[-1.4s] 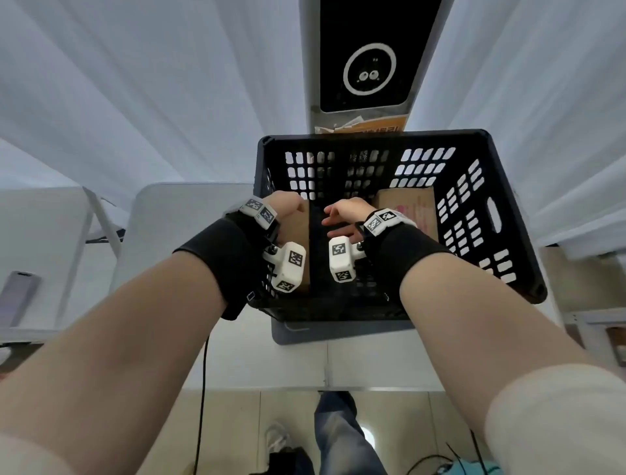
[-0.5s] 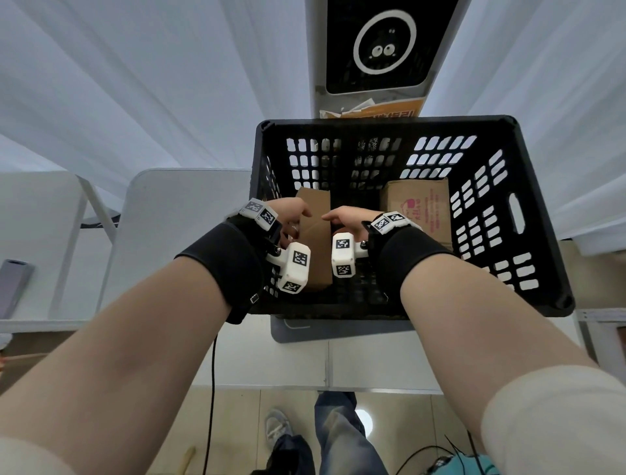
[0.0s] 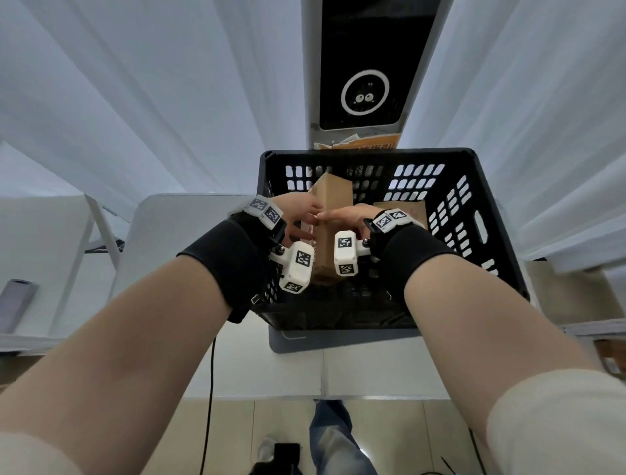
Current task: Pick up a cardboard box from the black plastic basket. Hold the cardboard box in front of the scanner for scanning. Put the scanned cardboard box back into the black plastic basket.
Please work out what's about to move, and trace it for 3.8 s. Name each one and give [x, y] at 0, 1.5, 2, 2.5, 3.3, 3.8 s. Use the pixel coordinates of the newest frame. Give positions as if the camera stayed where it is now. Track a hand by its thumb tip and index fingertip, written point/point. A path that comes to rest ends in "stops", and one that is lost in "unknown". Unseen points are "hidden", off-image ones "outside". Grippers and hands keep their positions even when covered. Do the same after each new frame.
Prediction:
narrow cardboard box with white label: [331, 223] [322, 294] [338, 264] [330, 230] [317, 221] [309, 224]
left hand: [322, 204]/[325, 215] [338, 131]/[320, 143] [325, 166]/[325, 178] [319, 190]/[319, 197] [311, 203]/[315, 221] [307, 213]/[308, 227]
right hand: [312, 217]/[332, 227] [369, 141]/[371, 147] [365, 182]/[355, 189] [351, 206]/[346, 208] [327, 210]/[319, 219] [320, 214]/[314, 226]

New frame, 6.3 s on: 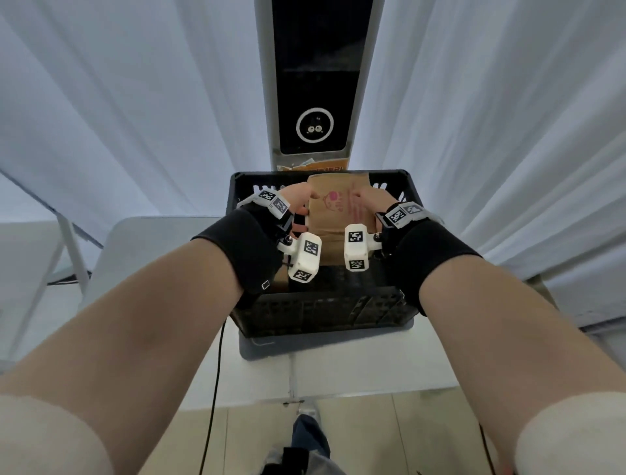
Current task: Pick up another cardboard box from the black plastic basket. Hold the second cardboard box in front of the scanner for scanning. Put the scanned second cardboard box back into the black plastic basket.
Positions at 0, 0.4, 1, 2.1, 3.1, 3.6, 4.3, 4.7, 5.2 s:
wide cardboard box with pink print: [338, 215] [326, 168] [305, 42] outside outside outside [259, 31] [304, 110] [341, 168]
right hand: [352, 191]/[352, 197] [350, 131]/[349, 145] outside/[366, 13] outside outside outside outside/[356, 35] [393, 99]/[362, 109] [384, 161]/[371, 171]

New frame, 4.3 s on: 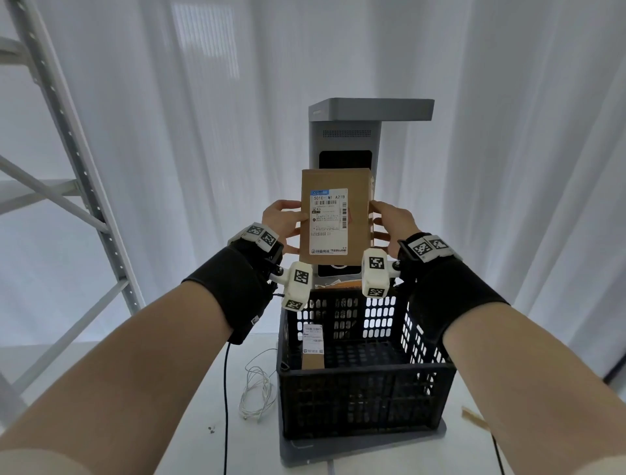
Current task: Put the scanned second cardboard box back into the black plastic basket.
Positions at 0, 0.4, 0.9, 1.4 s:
wide cardboard box with pink print: [335, 215] [346, 238] [361, 271] [367, 309]
left hand: [308, 219]/[304, 207] [324, 237]/[324, 227] [342, 267]/[342, 267] [346, 302]/[352, 303]
right hand: [367, 207]/[363, 215] [380, 233]/[368, 238] [385, 267]/[379, 275] [390, 299]/[387, 306]

